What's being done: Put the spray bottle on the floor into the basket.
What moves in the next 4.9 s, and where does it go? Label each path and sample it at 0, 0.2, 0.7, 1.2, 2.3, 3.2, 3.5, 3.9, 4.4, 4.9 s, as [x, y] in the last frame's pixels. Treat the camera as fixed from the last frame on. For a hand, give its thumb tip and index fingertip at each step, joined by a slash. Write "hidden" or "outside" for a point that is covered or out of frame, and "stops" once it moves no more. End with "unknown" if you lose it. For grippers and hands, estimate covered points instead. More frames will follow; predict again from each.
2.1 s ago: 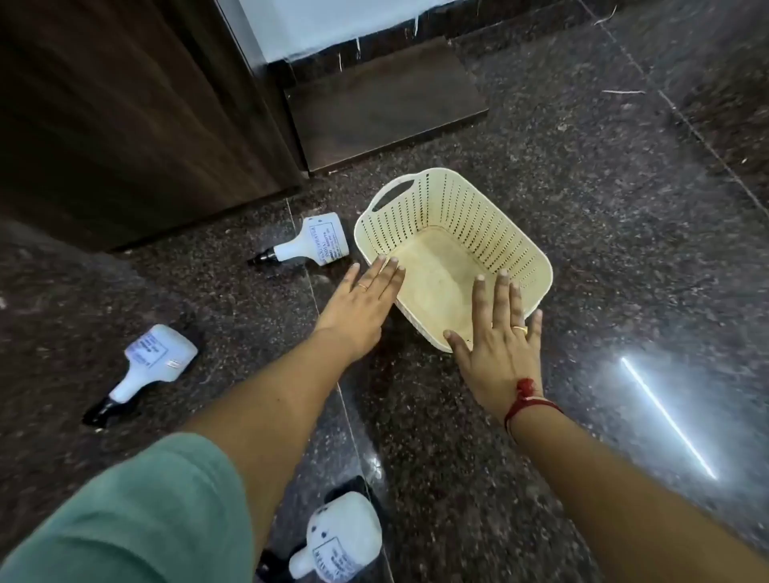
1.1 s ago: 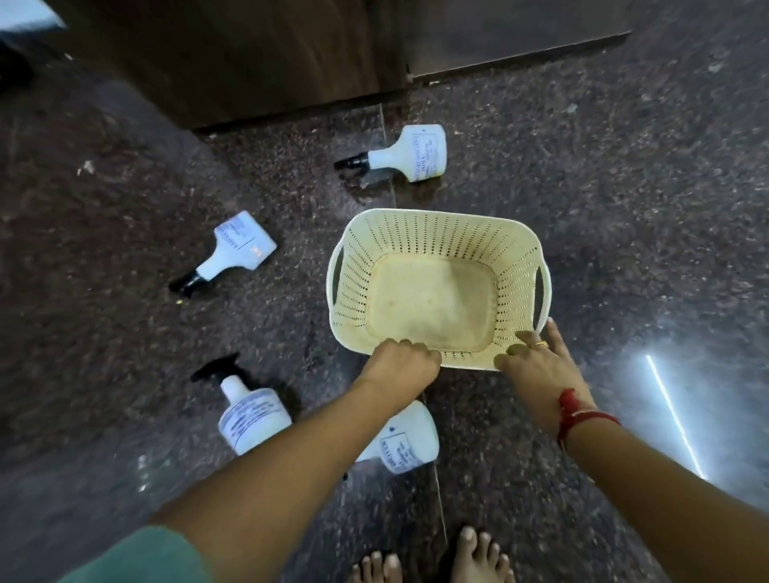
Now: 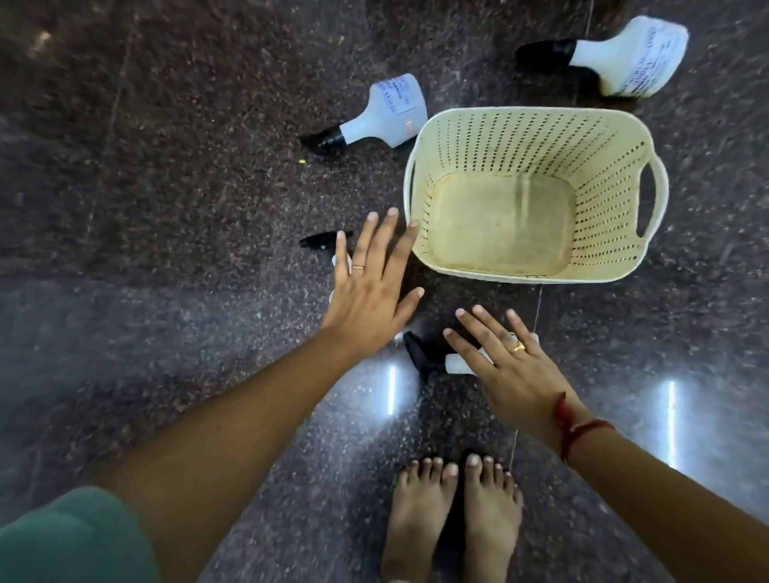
white spray bottle with black nozzle: [367, 292] [367, 292] [351, 283] [330, 296] [528, 207] [431, 265] [419, 271] [434, 269] stops
white spray bottle with black nozzle: [469, 362] [469, 362] [469, 362] [469, 362] [469, 362] [469, 362] [469, 362] [469, 362] [512, 360] [536, 368]
left hand: [419, 286]/[404, 223] [384, 283]/[350, 224] [366, 288]/[328, 281] [348, 304]/[316, 302] [495, 264]/[487, 162] [384, 331]/[408, 319] [383, 336]/[403, 316] [399, 331]/[408, 302] [460, 360]/[477, 328] [455, 359]/[483, 328]
right hand: [496, 378]/[456, 329] [454, 357]/[419, 309] [378, 321]/[360, 263] [364, 338]/[336, 281] [587, 187]/[577, 166] [437, 258]/[435, 259] [418, 249]/[429, 256] [406, 279]/[457, 247] [476, 380]/[458, 365] [478, 356]/[478, 342]

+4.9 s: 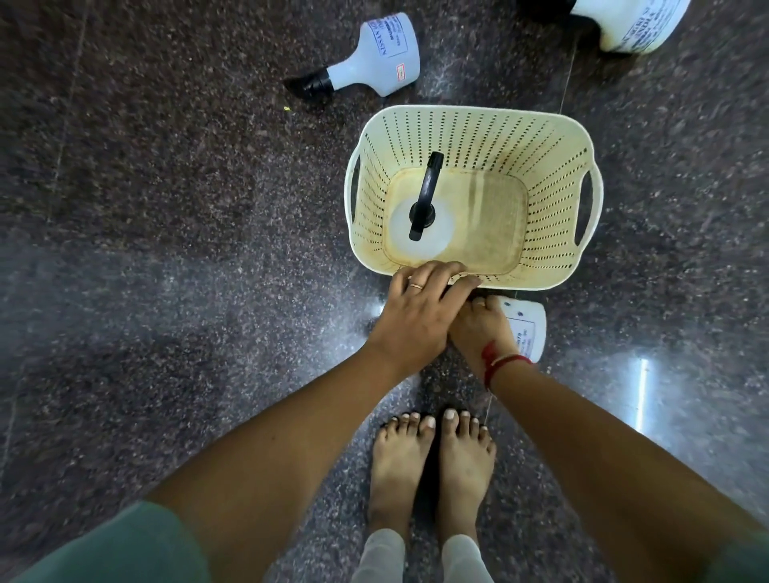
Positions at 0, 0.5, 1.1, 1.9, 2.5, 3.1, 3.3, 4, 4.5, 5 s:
white spray bottle with black nozzle: [421, 224] [421, 224] [421, 224] [438, 219] [423, 230] [416, 233] [411, 231] [392, 225] stops
white spray bottle with black nozzle: [517, 327] [581, 389] [541, 219] [507, 231] [489, 246] [487, 247] stops
white spray bottle with black nozzle: [380, 56] [380, 56] [380, 56] [380, 56] [380, 56] [380, 56] [380, 56] [380, 56] [378, 59] [411, 22]
left hand: [437, 311]/[466, 281] [481, 295]/[496, 268] [577, 203]/[555, 161] [426, 210]/[422, 193] [414, 219]/[403, 207] [418, 224]/[394, 212] [432, 219]/[383, 198] [361, 141]/[342, 102] [365, 111]/[358, 101] [354, 102]/[354, 94]
right hand: [461, 313]/[462, 301] [569, 394]/[563, 356] [532, 224]/[515, 198] [554, 238]/[542, 221] [513, 233]/[521, 247] [512, 191]/[542, 206] [553, 182]/[598, 186] [390, 87]/[372, 26] [375, 94]/[356, 51] [391, 10]/outside

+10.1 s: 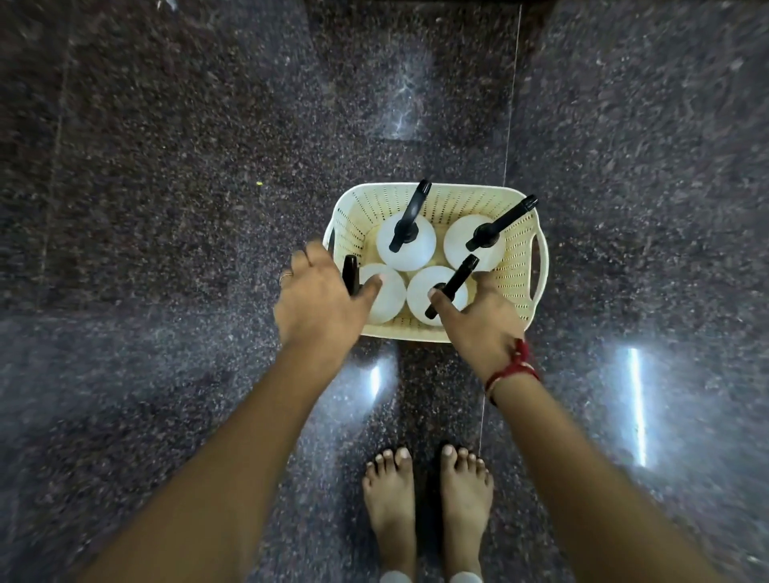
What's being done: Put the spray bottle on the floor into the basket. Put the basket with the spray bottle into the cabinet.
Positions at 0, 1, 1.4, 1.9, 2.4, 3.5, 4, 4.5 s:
cream perforated plastic basket: [435, 262] [435, 262] [435, 262] [432, 265] [431, 265] [531, 188] outside outside
left hand: [376, 277]/[318, 254] [403, 286]/[365, 284] [369, 248]/[299, 223] [337, 281]/[328, 282] [338, 276]/[332, 274] [422, 189]/[416, 197] [621, 20]/[589, 57] outside
right hand: [432, 286]/[466, 275] [448, 279]/[475, 274] [517, 278]/[603, 242] [523, 292]/[572, 255] [514, 300]/[515, 292] [617, 233]/[610, 234] outside outside

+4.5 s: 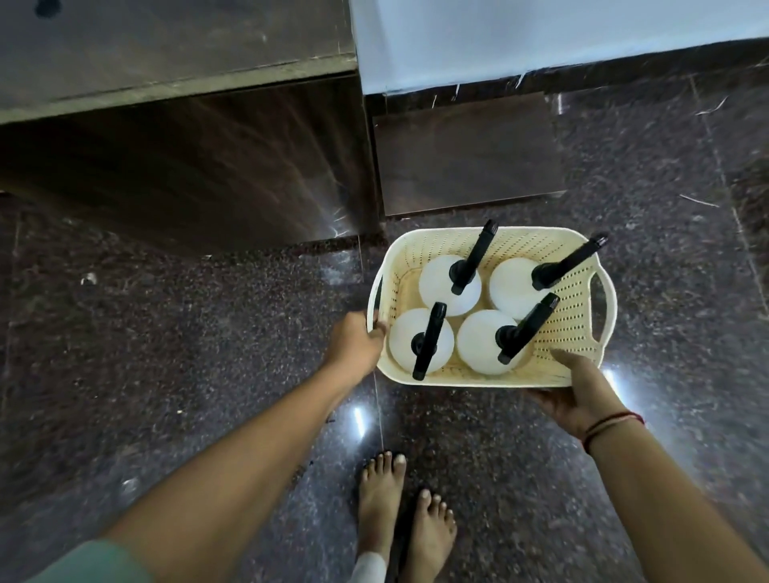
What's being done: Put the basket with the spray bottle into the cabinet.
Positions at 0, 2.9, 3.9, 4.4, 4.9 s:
cream perforated plastic basket: [490, 308] [438, 332] [271, 315] [238, 303] [231, 248]
dark wooden cabinet door: [222, 162] [119, 300] [45, 367] [36, 261] [36, 261]
left hand: [382, 320]/[385, 318] [423, 516]/[413, 496] [309, 479]/[312, 480] [153, 317]/[179, 325] [163, 283]/[171, 274]
right hand: [546, 355]/[541, 354] [491, 417]/[490, 383] [345, 366]/[346, 338] [334, 348]/[332, 316] [313, 292]/[308, 266]

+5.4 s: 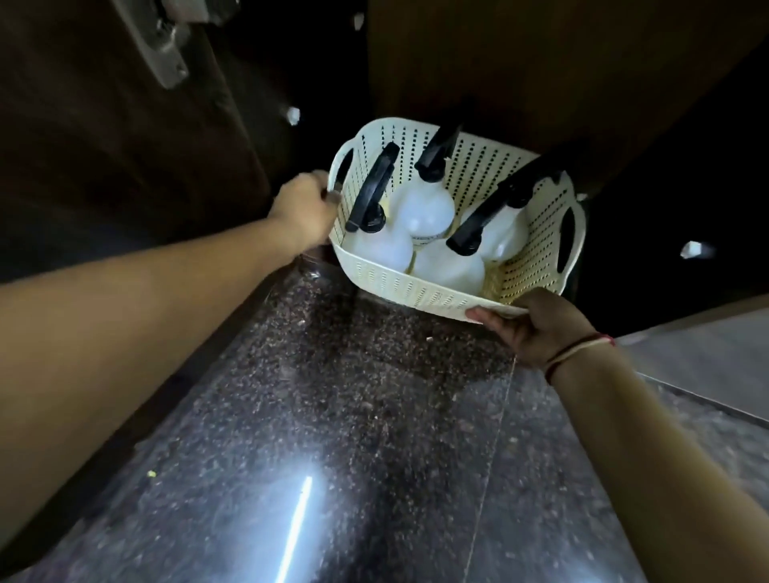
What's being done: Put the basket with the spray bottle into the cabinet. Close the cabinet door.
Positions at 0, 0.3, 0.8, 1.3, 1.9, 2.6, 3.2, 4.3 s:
cream perforated plastic basket: [454, 226] [460, 217] [478, 182] [481, 172] stops
dark wooden cabinet door: [102, 192] [102, 192] [102, 192] [102, 192] [102, 192] [7, 338] [69, 408] [417, 241]
left hand: [336, 188]/[342, 191] [340, 176]/[337, 183] [358, 147]/[357, 138] [367, 134]/[361, 124] [265, 278]/[266, 266] unknown
right hand: [502, 305]/[487, 300] [502, 288]/[488, 291] [515, 237]/[500, 242] [518, 216]/[504, 226] [384, 278]/[381, 314] unknown

